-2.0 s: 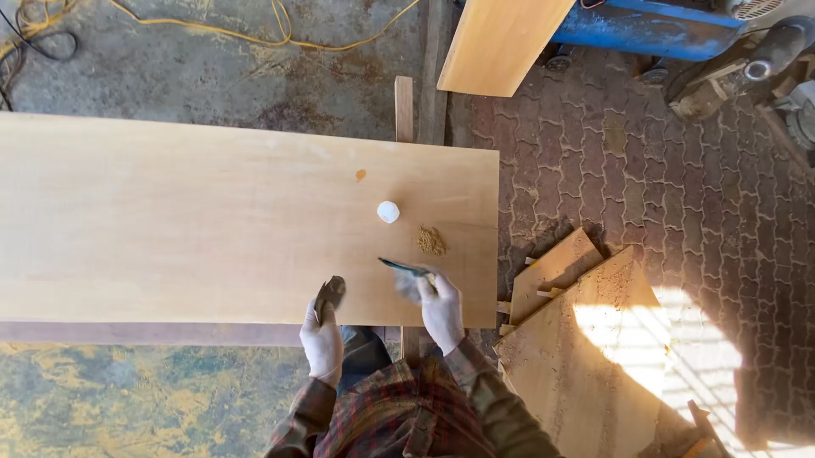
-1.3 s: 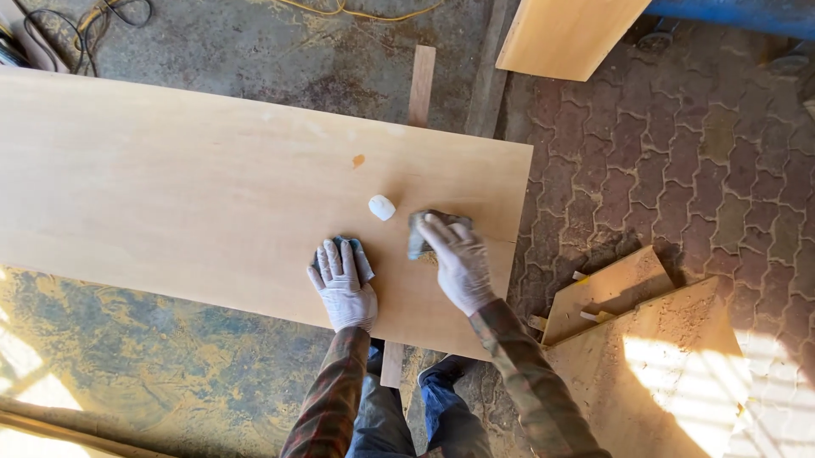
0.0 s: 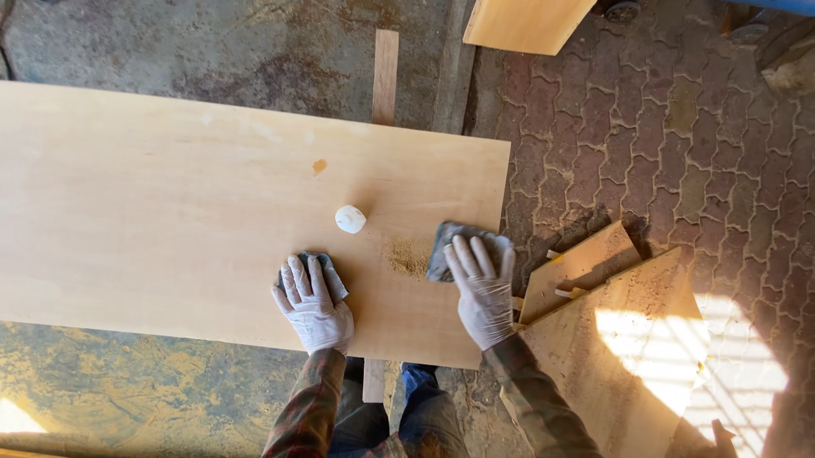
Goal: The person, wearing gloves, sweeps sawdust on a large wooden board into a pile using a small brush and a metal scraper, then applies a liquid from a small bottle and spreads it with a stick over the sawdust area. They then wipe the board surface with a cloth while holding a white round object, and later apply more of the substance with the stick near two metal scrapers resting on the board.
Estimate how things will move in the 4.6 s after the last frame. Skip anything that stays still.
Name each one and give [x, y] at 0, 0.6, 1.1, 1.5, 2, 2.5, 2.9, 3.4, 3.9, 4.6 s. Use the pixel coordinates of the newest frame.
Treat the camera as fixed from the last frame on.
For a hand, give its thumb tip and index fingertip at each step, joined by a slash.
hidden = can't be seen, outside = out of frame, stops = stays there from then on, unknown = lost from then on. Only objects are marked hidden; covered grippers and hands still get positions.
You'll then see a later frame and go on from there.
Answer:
wide metal scraper: [467, 253] [482, 247] [520, 259] [519, 248] [513, 245] [489, 265] [511, 233] [461, 277] [431, 244] [468, 230]
pile of sawdust: [409, 260] [424, 257] [433, 255] [433, 255] [433, 255] [425, 259] [426, 259] [416, 263] [406, 266] [418, 271]
right hand: [468, 277]/[449, 248] [484, 273]/[482, 242] [505, 274]/[505, 255] [515, 264]/[518, 240] [514, 268]/[504, 244] [489, 293]/[478, 255] [514, 255]/[507, 227] [461, 301]/[459, 271] [430, 266]/[424, 235] [470, 249]/[453, 222]

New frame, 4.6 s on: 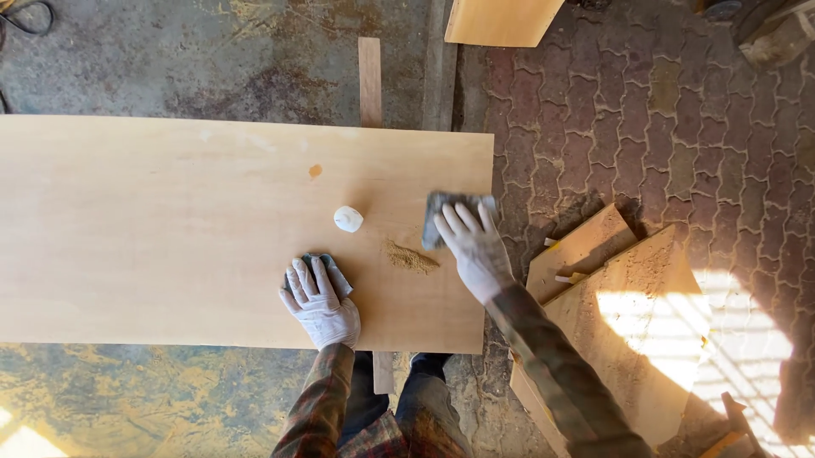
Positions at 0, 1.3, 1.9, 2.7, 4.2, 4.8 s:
wide metal scraper: [456, 219] [507, 243] [501, 253] [500, 231] [500, 235] [508, 233]
small metal scraper: [323, 277] [323, 278] [479, 244] [481, 260] [441, 268] [424, 246]
left hand: [334, 288]/[314, 258] [335, 290]/[315, 261] [480, 264]/[481, 224] [493, 268]/[486, 242] [454, 272]/[442, 251] [438, 263]/[422, 227]
right hand: [459, 237]/[441, 213] [502, 258]/[493, 250] [501, 255]/[487, 246] [507, 244]/[486, 237] [511, 241]/[494, 231] [517, 239]/[503, 228]

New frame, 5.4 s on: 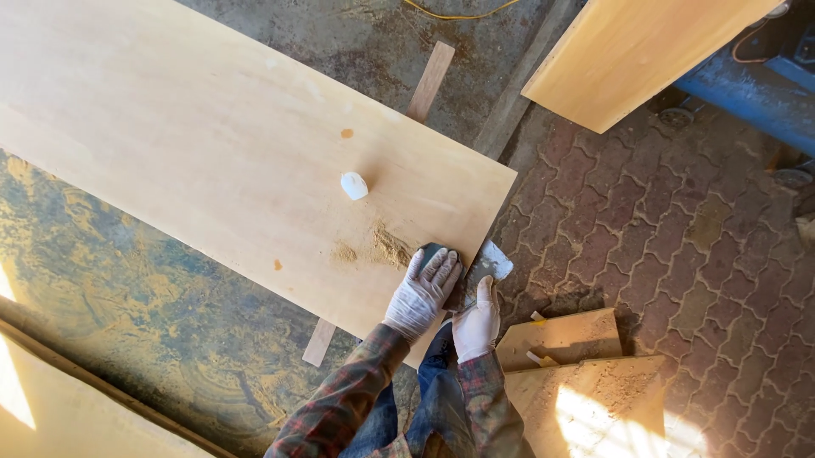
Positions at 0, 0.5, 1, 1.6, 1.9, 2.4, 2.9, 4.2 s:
small white glue bottle: [354, 186] [354, 186] [354, 186] [354, 186] [358, 199] [501, 287] [498, 279] [490, 276]
wide metal scraper: [488, 271] [472, 258] [328, 244] [270, 239] [275, 235] [275, 223] stops
small metal scraper: [441, 271] [296, 279] [293, 271] [260, 253] [264, 249] [264, 233] stops
left hand: [442, 293]/[458, 263] [316, 282]/[297, 259] [298, 270]/[304, 249] [262, 258]/[257, 250] [269, 252]/[263, 248] [265, 241]/[262, 239] stops
right hand: [489, 280]/[481, 264] [461, 282]/[461, 279] [331, 271]/[334, 238] [346, 232]/[365, 188] [359, 206]/[372, 183] [509, 301]/[517, 275] [510, 287]/[512, 280] [505, 280]/[505, 279]

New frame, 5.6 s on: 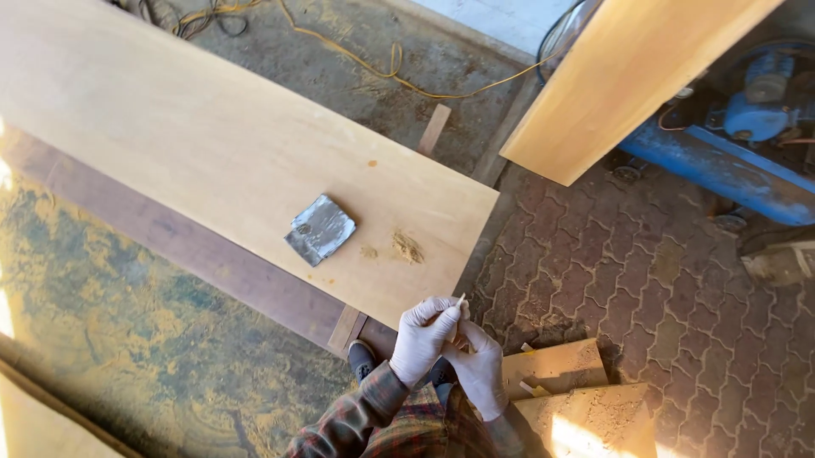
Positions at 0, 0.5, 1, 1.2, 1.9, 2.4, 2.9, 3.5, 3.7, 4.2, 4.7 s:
small white glue bottle: [457, 324] [486, 352] [479, 365] [482, 369] [488, 352] [477, 355] [477, 361] [451, 367] [467, 359] [481, 340] [481, 274]
left hand: [458, 312]/[465, 307] [496, 355]/[506, 349] [497, 364]/[499, 359] [491, 359]/[497, 361] [496, 354]/[496, 343] [486, 349]/[492, 344] [484, 354]/[491, 360] [480, 359]/[484, 365] [481, 353]/[486, 356] [491, 342]/[491, 334] [493, 278]/[492, 270]
right hand: [437, 344]/[444, 324] [521, 351]/[519, 331] [605, 292]/[597, 290] [569, 327]/[561, 323] [515, 346]/[514, 344] [556, 309]/[552, 317] [506, 345]/[502, 340] [505, 340]/[504, 346] [508, 335]/[506, 333] [506, 331]/[505, 332] [509, 270]/[502, 266]

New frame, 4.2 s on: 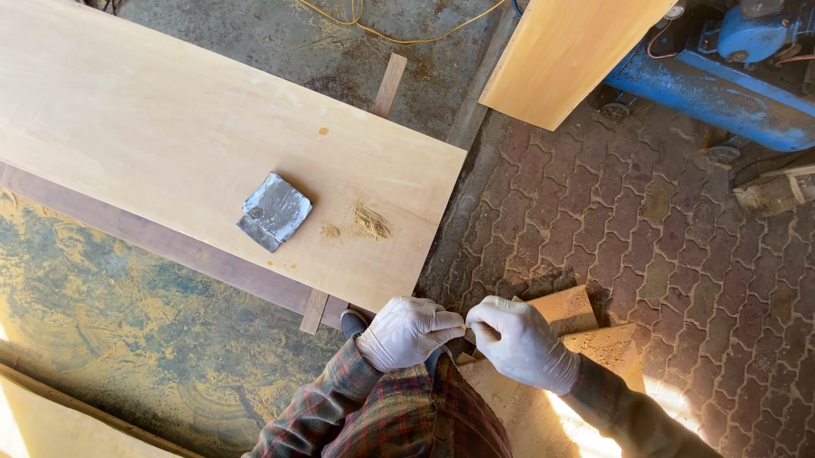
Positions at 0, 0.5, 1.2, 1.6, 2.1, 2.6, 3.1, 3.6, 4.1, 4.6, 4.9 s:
small white glue bottle: [448, 335] [446, 265] [441, 257] [438, 274] [436, 284] [434, 281] [427, 258] [420, 309] [418, 331] [410, 337] [407, 340]
left hand: [459, 337]/[459, 328] [458, 269]/[457, 259] [451, 259]/[452, 251] [455, 274]/[460, 269] [455, 276]/[460, 276] [453, 272]/[458, 272] [444, 249]/[446, 244] [434, 289]/[441, 288] [443, 295]/[452, 307] [435, 296]/[442, 314] [437, 300]/[443, 318]
right hand: [476, 323]/[475, 325] [476, 257]/[469, 253] [468, 249]/[465, 249] [463, 259]/[458, 251] [465, 264]/[463, 259] [462, 258]/[459, 256] [456, 238]/[453, 232] [580, 222]/[586, 209] [450, 281]/[454, 280] [449, 293]/[444, 283] [453, 296]/[449, 286]

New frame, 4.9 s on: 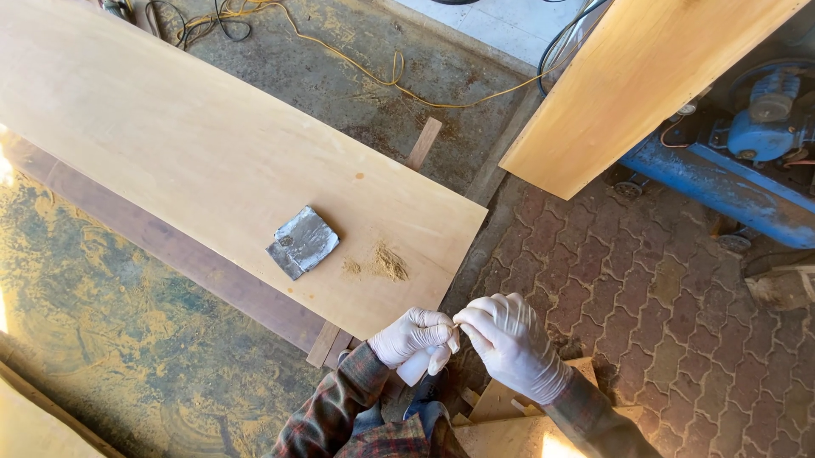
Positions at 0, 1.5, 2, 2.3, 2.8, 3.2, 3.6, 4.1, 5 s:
small white glue bottle: [416, 364] [447, 329] [475, 275] [468, 253] stops
left hand: [448, 329]/[451, 347] [448, 314]/[453, 309] [343, 276]/[322, 266] [350, 271]/[324, 264] [355, 269]/[329, 262] stops
right hand: [465, 326]/[463, 316] [430, 361]/[430, 331] [469, 286]/[476, 272] [470, 257]/[471, 252] [473, 255]/[467, 249] [475, 257]/[468, 251] [475, 257]/[470, 254] [481, 261]/[478, 258] [477, 259]/[473, 252]

